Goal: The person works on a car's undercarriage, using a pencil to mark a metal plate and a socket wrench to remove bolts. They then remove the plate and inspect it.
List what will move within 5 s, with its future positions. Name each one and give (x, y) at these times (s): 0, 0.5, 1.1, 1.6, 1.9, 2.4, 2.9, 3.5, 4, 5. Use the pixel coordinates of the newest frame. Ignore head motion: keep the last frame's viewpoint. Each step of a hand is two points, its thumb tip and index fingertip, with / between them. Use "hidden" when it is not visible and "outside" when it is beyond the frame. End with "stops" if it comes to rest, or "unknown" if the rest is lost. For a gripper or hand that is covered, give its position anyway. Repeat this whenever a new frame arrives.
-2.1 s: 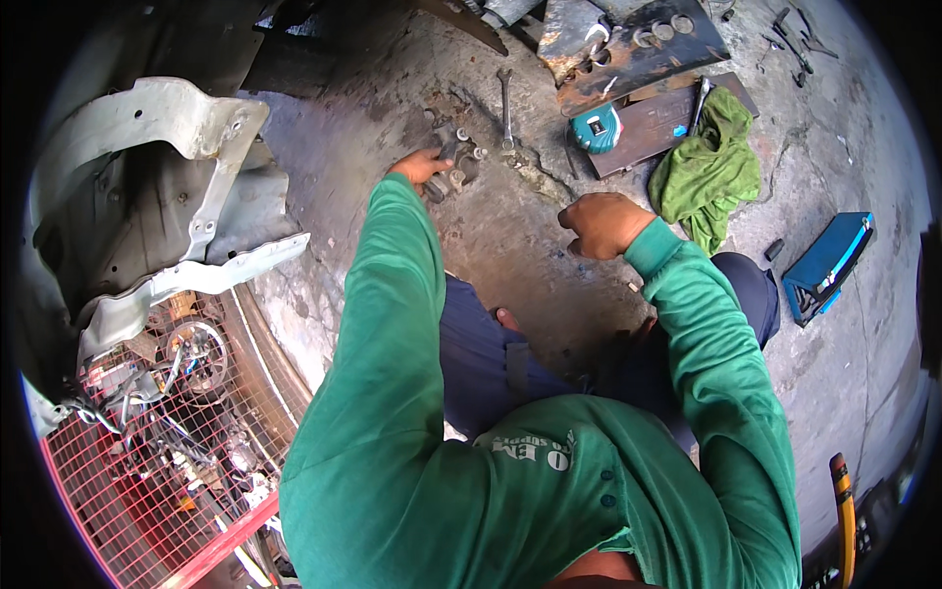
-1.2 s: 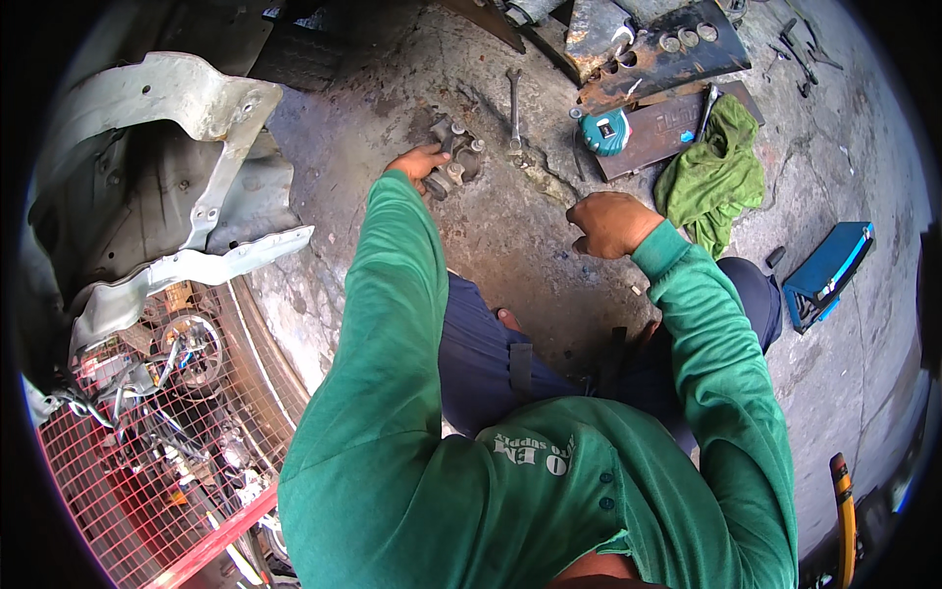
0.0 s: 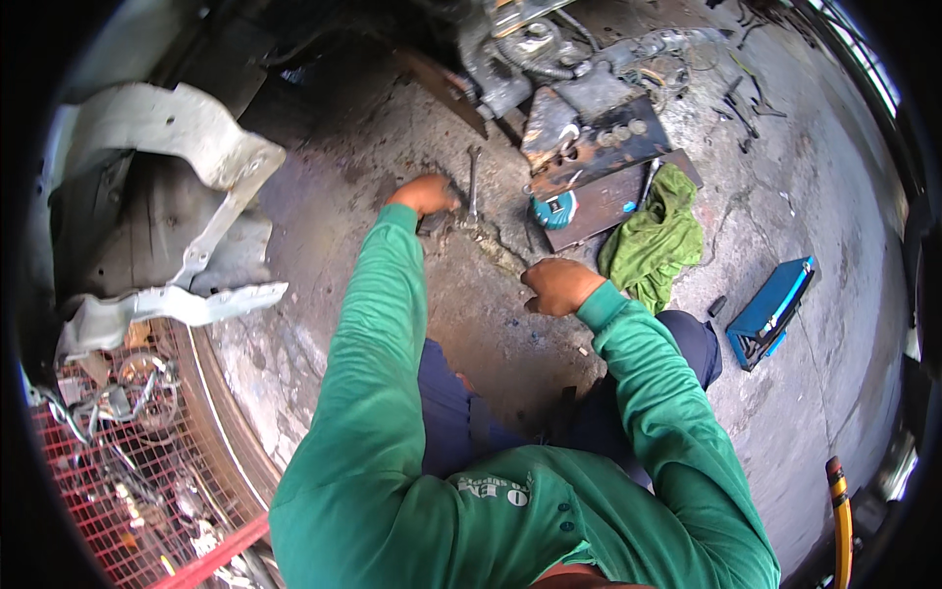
left hand: (457, 206)/(445, 187) (462, 174)/(456, 147) (426, 104)/(444, 94) (410, 89)/(421, 73) (407, 88)/(414, 71) (429, 105)/(445, 94) (447, 110)/(453, 98) (454, 107)/(465, 95) (451, 99)/(463, 87) (426, 138)/(418, 138)

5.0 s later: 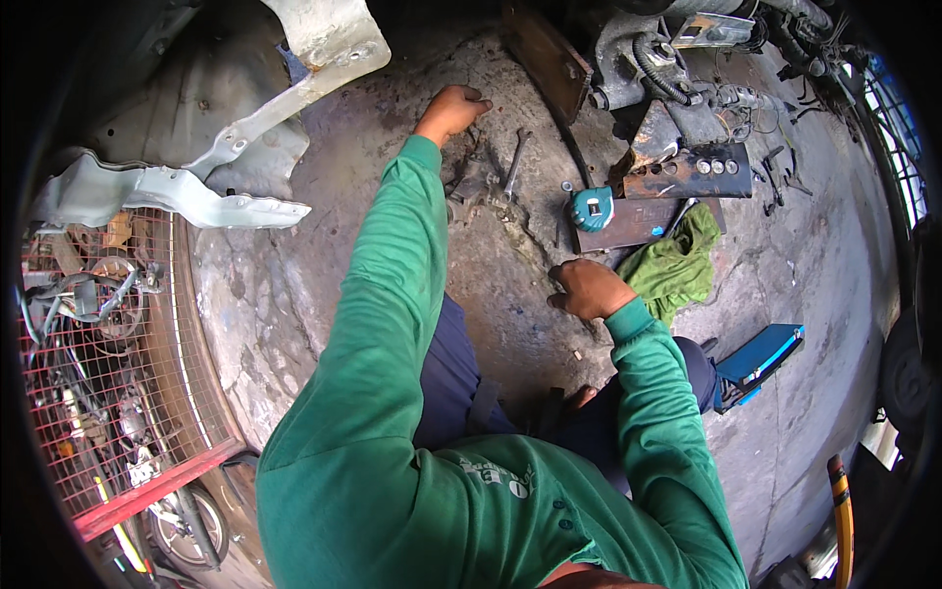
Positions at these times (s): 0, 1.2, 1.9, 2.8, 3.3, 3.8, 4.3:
dark cast-metal steering gearbox: (464, 177) hidden hidden (471, 191) (503, 124) (522, 127) (554, 210)
left hand: (493, 105)/(481, 102) (535, 74)/(544, 63) (535, 78)/(547, 73) (459, 217)/(445, 199) (496, 158)/(487, 151) (504, 162)/(498, 151) (492, 225)/(512, 207)
right hand: (553, 302)/(563, 285) (554, 302)/(564, 286) (556, 301)/(565, 285) (549, 286)/(558, 270) (549, 286)/(559, 268) (565, 274)/(576, 259) (596, 172)/(561, 174)

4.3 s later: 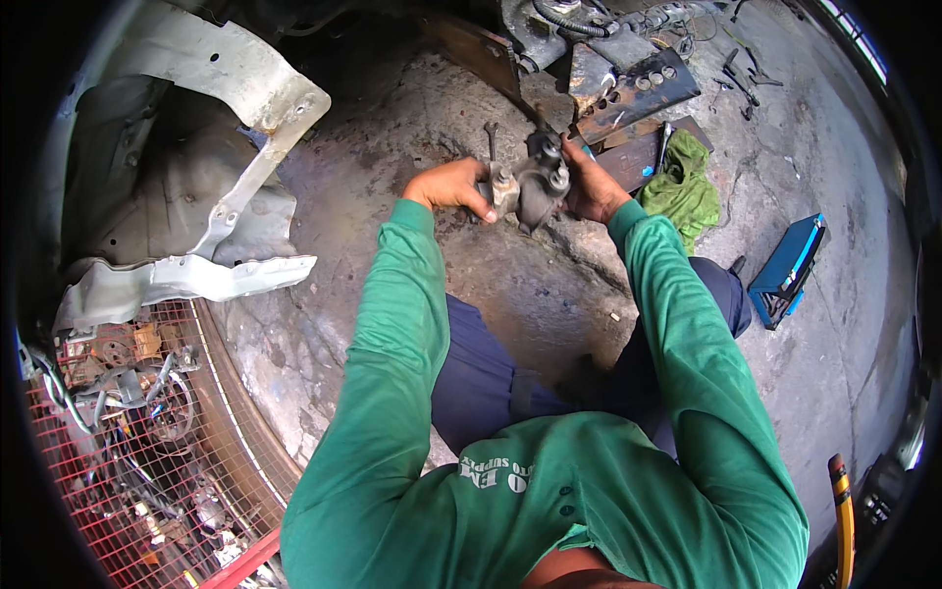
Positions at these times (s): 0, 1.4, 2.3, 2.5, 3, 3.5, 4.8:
dark cast-metal steering gearbox: (533, 183) (496, 134) (481, 94) (482, 93) (477, 96) stops
left hand: (486, 219)/(500, 197) (461, 136)/(480, 137) (456, 93)/(477, 83) (457, 87)/(474, 82) (451, 91)/(470, 84) stops
right hand: (563, 135)/(533, 150) (543, 117)/(520, 126) (717, 83)/(727, 66) (679, 28)/(697, 6) (648, 44)/(657, 32) (645, 40)/(654, 35) (637, 37)/(646, 36)

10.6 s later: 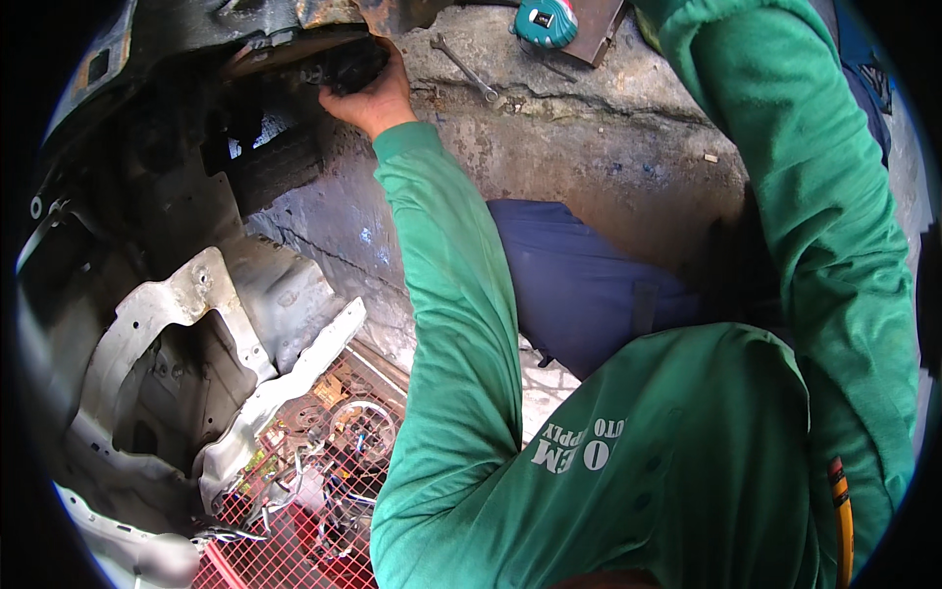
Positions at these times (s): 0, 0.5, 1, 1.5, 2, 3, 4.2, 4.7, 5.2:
dark cast-metal steering gearbox: (349, 66) (347, 68) (348, 67) (349, 74) (355, 69) (484, 109) (455, 135) stops
yellow pencil: (845, 521) (845, 521) (845, 521) (845, 521) (845, 521) hidden (437, 10) (375, 5) (398, 12)
left hand: (317, 85)/(329, 54) (315, 81)/(326, 50) (320, 85)/(332, 53) (318, 87)/(333, 55) (337, 87)/(350, 62) (473, 109)/(476, 127) (309, 26)/(301, 12) (315, 11)/outside (310, 28)/(308, 1)

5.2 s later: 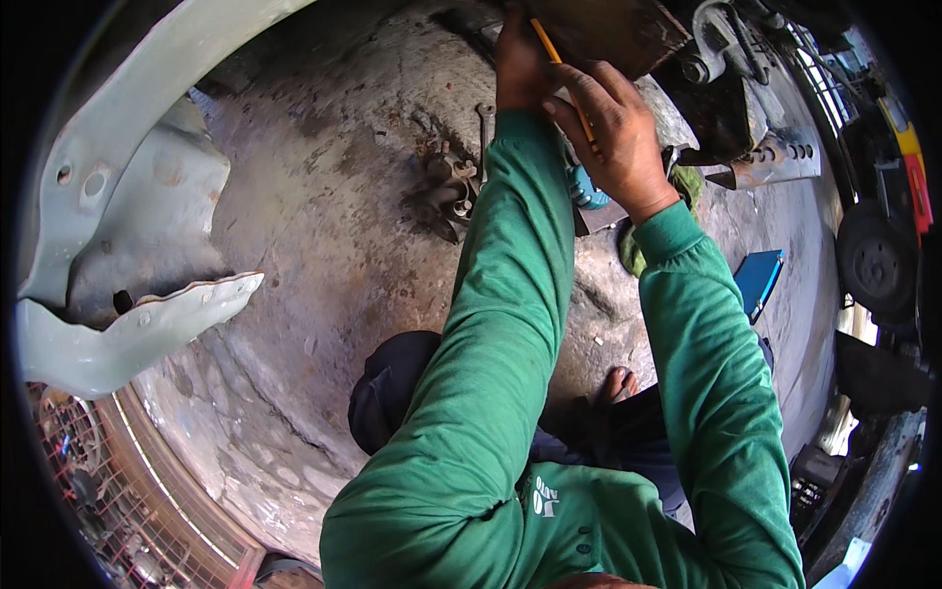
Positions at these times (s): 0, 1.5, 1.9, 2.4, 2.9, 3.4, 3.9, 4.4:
yellow pencil: (565, 84) (576, 205) (589, 206) (586, 204) (577, 209) (614, 167) (555, 69) (531, 39)
left hand: (540, 11)/(566, 4) (516, 28)/(547, 19) (514, 29)/(544, 20) (514, 22)/(545, 14) (513, 26)/(549, 11) (543, 45)/(556, 31) outside (493, 5)/outside
right hand: (554, 107)/(558, 75) (602, 207)/(610, 198) (613, 202)/(621, 197) (610, 205)/(619, 196) (608, 209)/(618, 191) (609, 160)/(626, 130) (536, 78)/(539, 46) (522, 52)/(518, 22)

